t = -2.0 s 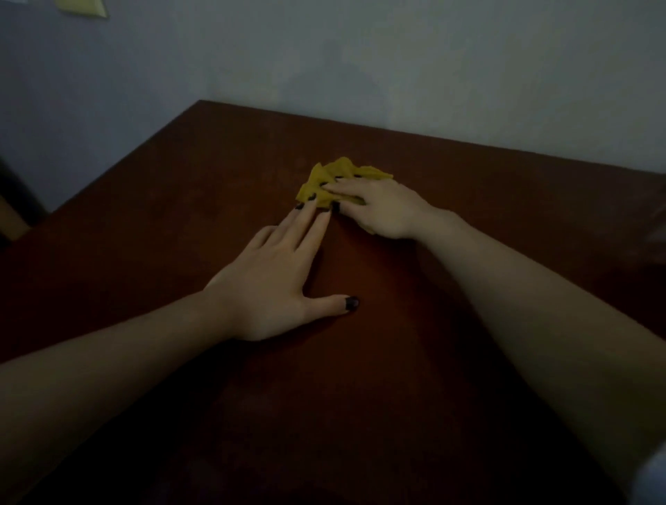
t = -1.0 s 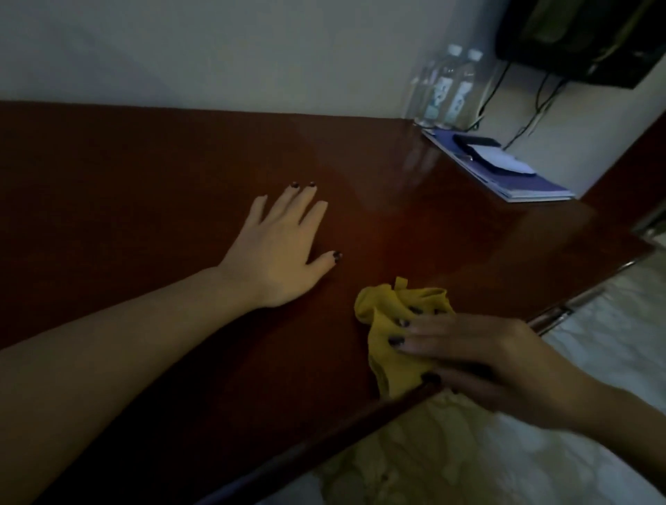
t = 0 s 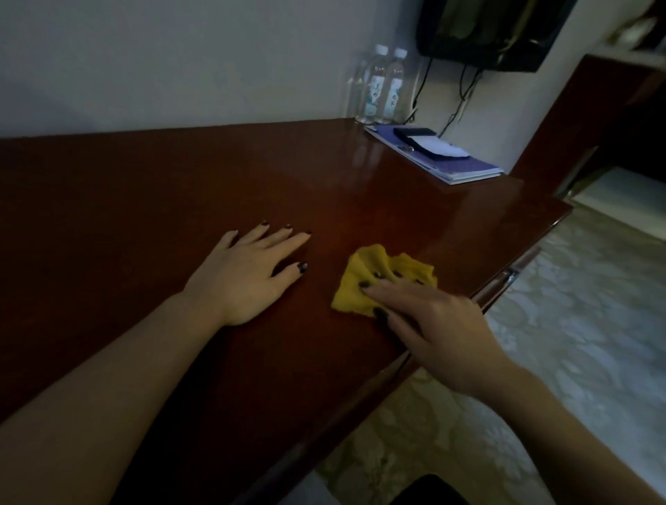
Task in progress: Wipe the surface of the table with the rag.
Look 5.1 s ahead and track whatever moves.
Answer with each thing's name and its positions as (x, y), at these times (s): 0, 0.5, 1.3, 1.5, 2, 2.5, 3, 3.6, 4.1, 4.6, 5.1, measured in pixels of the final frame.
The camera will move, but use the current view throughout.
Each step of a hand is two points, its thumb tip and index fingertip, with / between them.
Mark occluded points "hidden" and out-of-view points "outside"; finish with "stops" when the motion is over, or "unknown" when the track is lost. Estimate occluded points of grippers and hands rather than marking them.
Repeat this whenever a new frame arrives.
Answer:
yellow rag: (379, 279) (463, 223) (452, 249) (444, 217) (316, 300) (345, 194) (340, 218) (286, 189) (274, 177) (292, 199) (287, 154)
left hand: (305, 259)/(312, 225) (301, 252)/(309, 232) (302, 252)/(310, 230) (301, 251)/(309, 231) (280, 240)/(278, 204) (268, 240)/(270, 207) (269, 239)/(274, 209) (235, 213)/(216, 185) stops
right hand: (383, 308)/(362, 287) (461, 234)/(455, 224) (449, 267)/(438, 251) (437, 228)/(428, 216) (340, 326)/(301, 309) (353, 208)/(336, 198) (351, 239)/(325, 225) (293, 203)/(274, 190) (280, 192)/(260, 180) (308, 220)/(282, 203) (289, 165)/(276, 158)

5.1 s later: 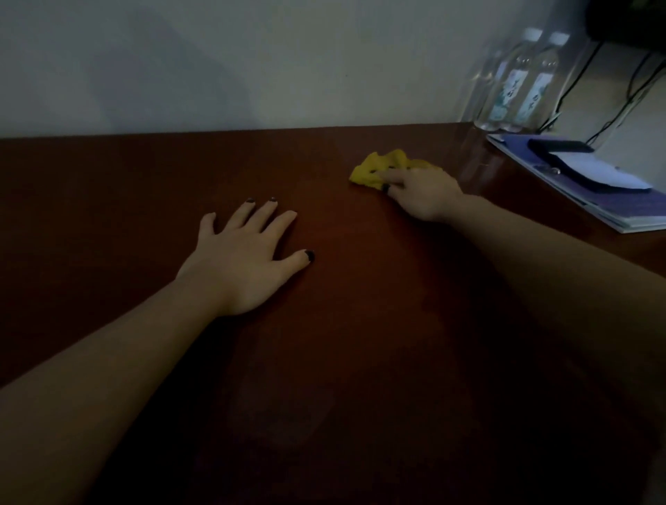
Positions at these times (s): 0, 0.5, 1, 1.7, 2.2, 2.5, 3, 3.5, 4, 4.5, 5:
yellow rag: (387, 170) (385, 281) (334, 150) (350, 204) (322, 128) (288, 131) (401, 169) (398, 134) (315, 130) (423, 144) (461, 244)
left hand: (312, 245)/(297, 204) (312, 246)/(295, 204) (311, 246)/(296, 202) (306, 230)/(296, 194) (296, 202)/(288, 174) (296, 205)/(291, 174) (299, 204)/(292, 172) (343, 205)/(345, 176) (342, 204)/(346, 176) (342, 203)/(345, 175) (327, 244)/(327, 208)
right hand: (387, 184)/(372, 173) (418, 307)/(374, 280) (344, 159)/(329, 148) (366, 221)/(334, 203) (324, 136)/(319, 131) (296, 142)/(281, 134) (418, 184)/(393, 167) (410, 140)/(394, 132) (334, 140)/(311, 131) (438, 158)/(419, 145) (502, 280)/(451, 259)

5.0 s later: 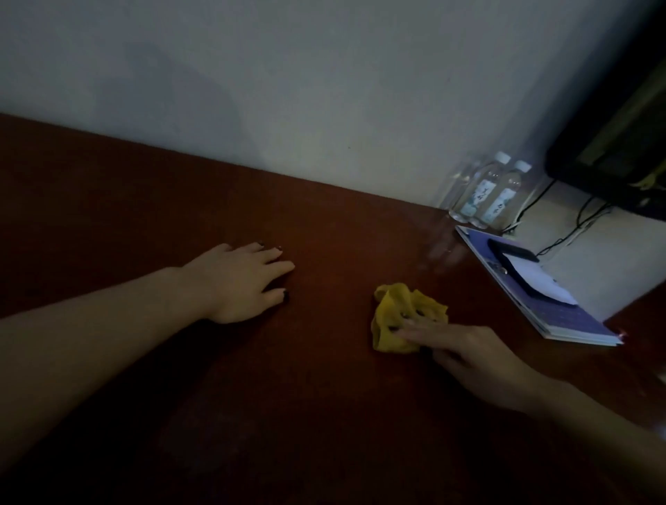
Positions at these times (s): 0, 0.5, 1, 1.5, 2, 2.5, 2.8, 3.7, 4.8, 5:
yellow rag: (405, 317) (322, 276) (279, 301) (268, 344) (279, 263) outside outside (406, 242) (476, 321) (452, 291)
left hand: (291, 289)/(300, 256) (256, 290)/(268, 246) (237, 273)/(250, 243) (238, 275)/(251, 251) (227, 262)/(242, 273) outside/(223, 407) outside/(326, 504) (362, 303)/(363, 273) (418, 344)/(413, 303) (414, 338)/(410, 302)
right hand: (433, 356)/(392, 328) (338, 297)/(306, 275) (292, 336)/(254, 308) (301, 368)/(265, 346) (282, 291)/(253, 261) outside outside (409, 257)/(395, 240) (490, 343)/(465, 316) (462, 307)/(440, 284)

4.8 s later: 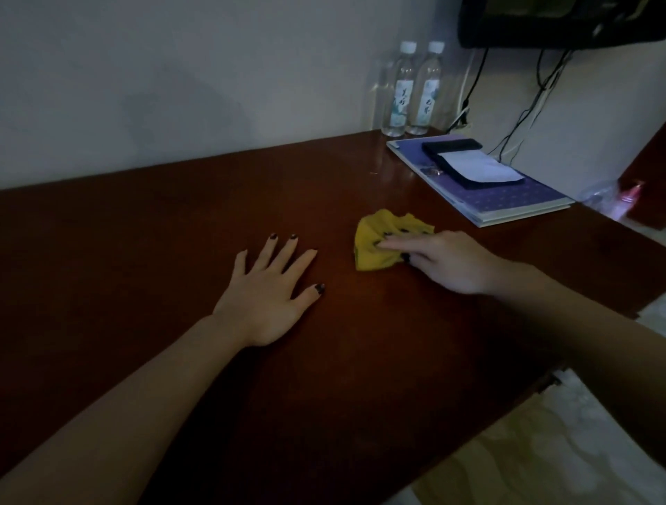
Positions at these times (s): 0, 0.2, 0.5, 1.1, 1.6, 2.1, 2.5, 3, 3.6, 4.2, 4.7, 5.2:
yellow rag: (386, 237) (365, 215) (350, 298) (535, 320) (506, 357) (630, 276) (581, 297) (546, 304) (575, 277) (577, 271) (617, 260) (446, 293)
left hand: (321, 282)/(317, 243) (316, 278)/(315, 243) (310, 266)/(306, 236) (471, 417)/(413, 333) (467, 431)/(422, 338) (460, 435)/(423, 339) (431, 439)/(459, 376) (444, 428)/(469, 371) (445, 438)/(454, 389) (446, 426)/(458, 371) (449, 434)/(455, 383) (448, 436)/(449, 384)
right hand: (406, 254)/(374, 237) (378, 227)/(352, 212) (380, 314)/(332, 298) (572, 353)/(530, 316) (515, 395)/(492, 359) (629, 295)/(619, 276) (584, 320)/(567, 296) (558, 334)/(538, 309) (578, 299)/(560, 277) (579, 292)/(566, 271) (614, 279)/(597, 257) (453, 315)/(423, 291)

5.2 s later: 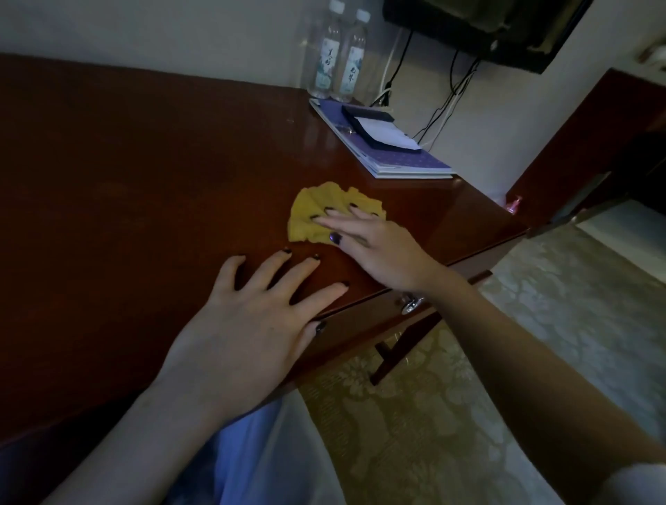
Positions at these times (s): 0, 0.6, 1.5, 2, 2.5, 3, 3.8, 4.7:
yellow rag: (331, 211) (449, 198) (444, 194) (408, 204) (486, 221) (421, 233) (300, 146) (279, 147)
left hand: (309, 324)/(322, 290) (311, 328)/(321, 289) (339, 320)/(339, 276) (349, 311)/(365, 247) (346, 308)/(360, 253) (335, 291)/(353, 250) (235, 247)/(233, 184) (233, 246)/(232, 181)
right hand: (334, 232)/(312, 211) (453, 210)/(441, 203) (445, 206)/(438, 197) (406, 219)/(395, 206) (486, 238)/(477, 225) (430, 260)/(407, 240) (301, 155)/(281, 147) (289, 161)/(263, 146)

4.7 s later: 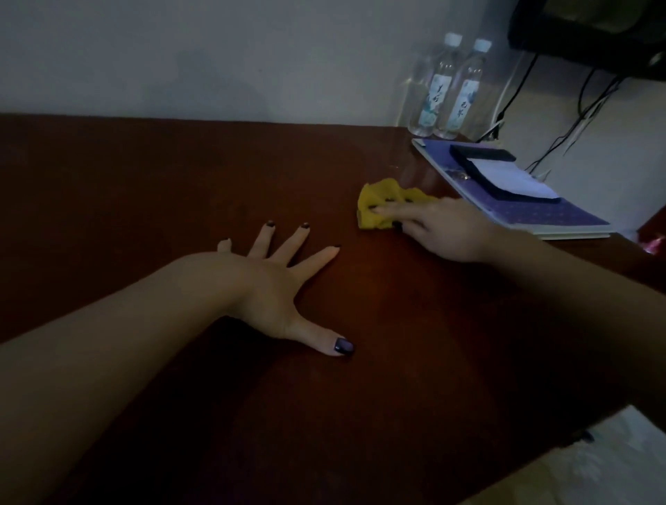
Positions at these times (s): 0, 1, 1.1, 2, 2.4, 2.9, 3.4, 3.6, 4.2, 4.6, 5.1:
yellow rag: (389, 204) (424, 249) (428, 254) (430, 261) (415, 236) (386, 186) (416, 296) (406, 250) (374, 146) (386, 196) (382, 144)
left hand: (347, 352)/(339, 250) (349, 347)/(337, 250) (349, 348)/(339, 251) (317, 263)/(337, 239) (320, 267)/(338, 238) (318, 267)/(338, 238) (318, 267)/(337, 239) (318, 266)/(336, 238) (308, 190)/(308, 171) (304, 182)/(292, 167) (311, 178)/(291, 170)

